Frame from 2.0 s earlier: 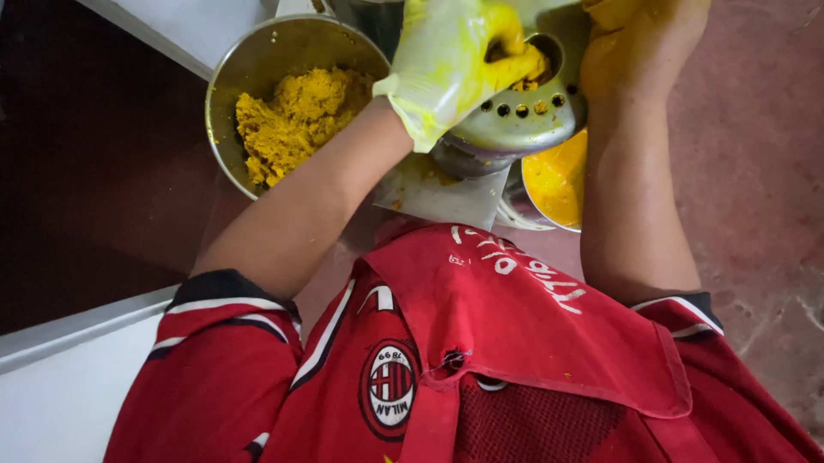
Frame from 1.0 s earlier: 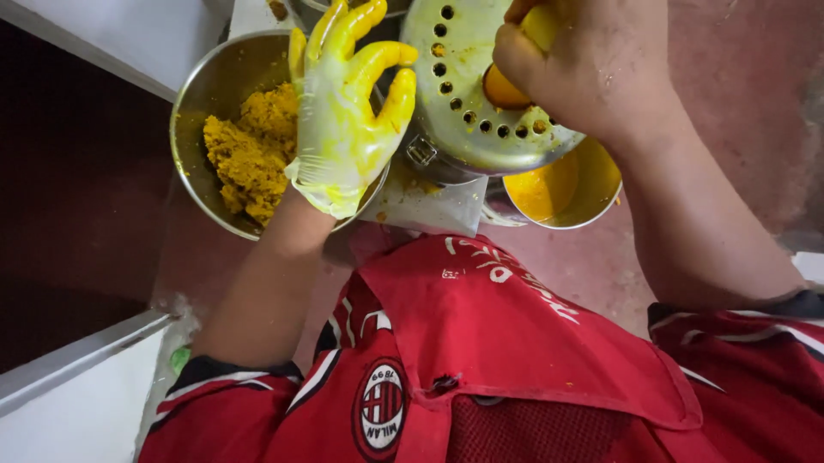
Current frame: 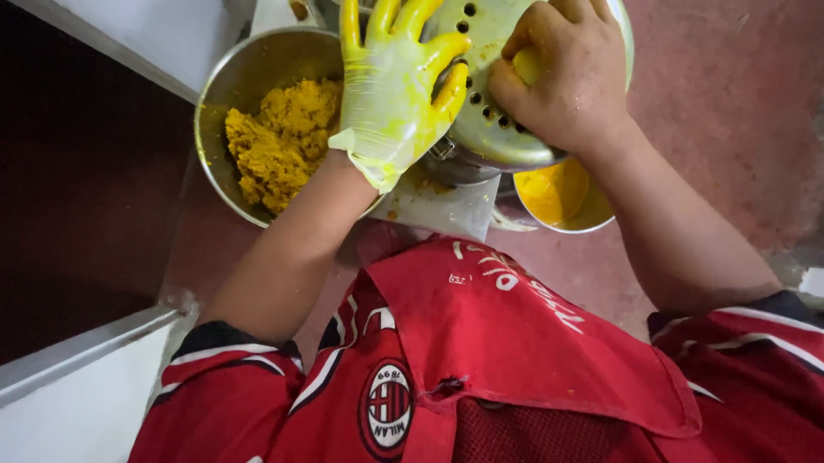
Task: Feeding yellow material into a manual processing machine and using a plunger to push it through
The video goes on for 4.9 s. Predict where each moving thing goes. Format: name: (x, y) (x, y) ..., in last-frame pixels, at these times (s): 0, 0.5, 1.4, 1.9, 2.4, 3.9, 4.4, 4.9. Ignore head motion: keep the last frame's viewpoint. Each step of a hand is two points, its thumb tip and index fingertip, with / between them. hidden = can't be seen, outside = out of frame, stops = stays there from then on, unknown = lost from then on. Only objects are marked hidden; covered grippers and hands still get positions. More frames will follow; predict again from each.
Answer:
yellow-orange plunger: (527, 64) (547, 59) (561, 50) outside outside outside outside outside
handful of yellow pulp: hidden hidden hidden hidden (366, 143) (330, 104) hidden hidden
left hand: (456, 73)/(466, 51) (458, 61)/(448, 34) (353, 148)/(328, 98) (367, 191)/(365, 97) (355, 130)/(367, 120) (325, 91)/(324, 73) unknown
right hand: (506, 63)/(520, 55) (534, 47)/(537, 39) (558, 62)/(576, 6) outside outside outside outside outside

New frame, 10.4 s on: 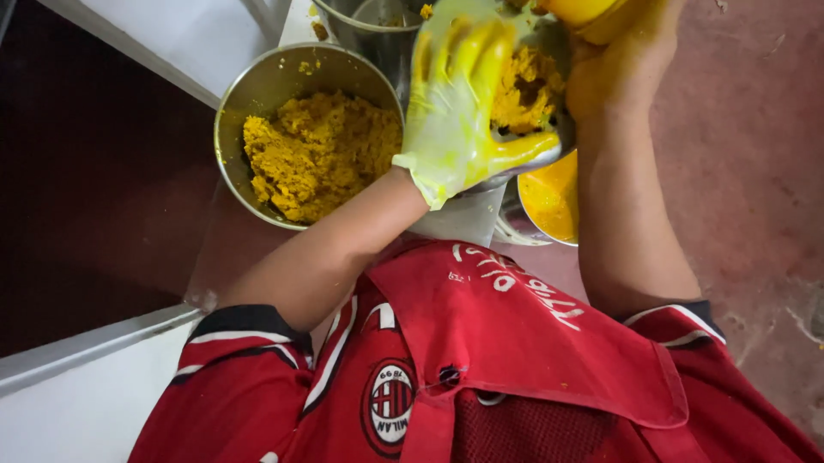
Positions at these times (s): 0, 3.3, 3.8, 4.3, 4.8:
yellow-orange plunger: (595, 15) hidden hidden (527, 56) (520, 61)
handful of yellow pulp: (525, 90) (502, 95) (502, 95) hidden hidden
left hand: (552, 145)/(510, 34) (477, 91)/(504, 56) (445, 66)/(451, 48) (461, 70)/(467, 49) (460, 66)/(478, 43)

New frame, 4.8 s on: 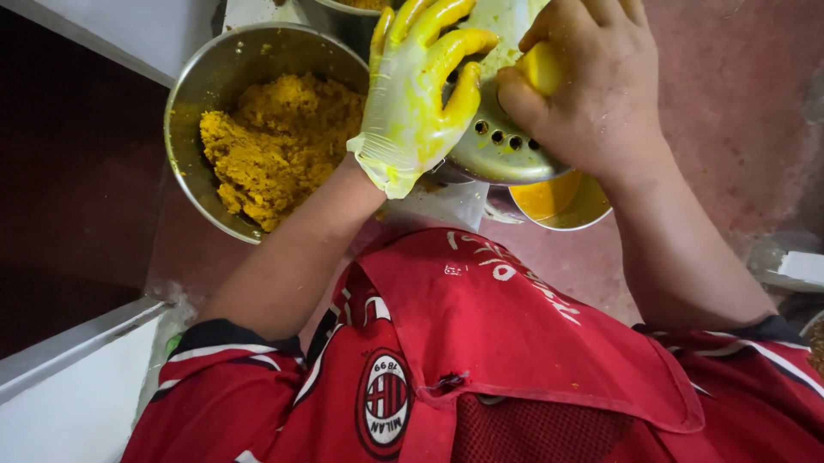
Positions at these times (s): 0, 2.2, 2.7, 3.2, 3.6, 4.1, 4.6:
yellow-orange plunger: (543, 67) hidden outside outside outside outside outside
left hand: (473, 69)/(494, 43) (571, 31)/(580, 2) (528, 53)/(537, 48) (329, 224)/(325, 135) (299, 221)/(309, 148) (300, 125)/(318, 126) (348, 153)/(308, 93)

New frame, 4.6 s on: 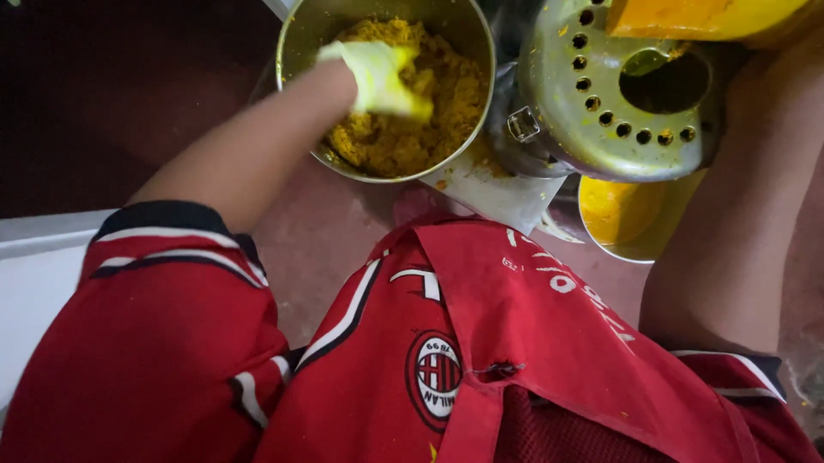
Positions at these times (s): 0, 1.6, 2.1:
yellow-orange plunger: (708, 18) outside outside
handful of yellow pulp: (412, 80) (715, 33) (743, 35)
left hand: (432, 117)/(412, 49) (668, 66)/(732, 31) (716, 110)/(800, 1)
right hand: (736, 39)/(772, 5) outside outside

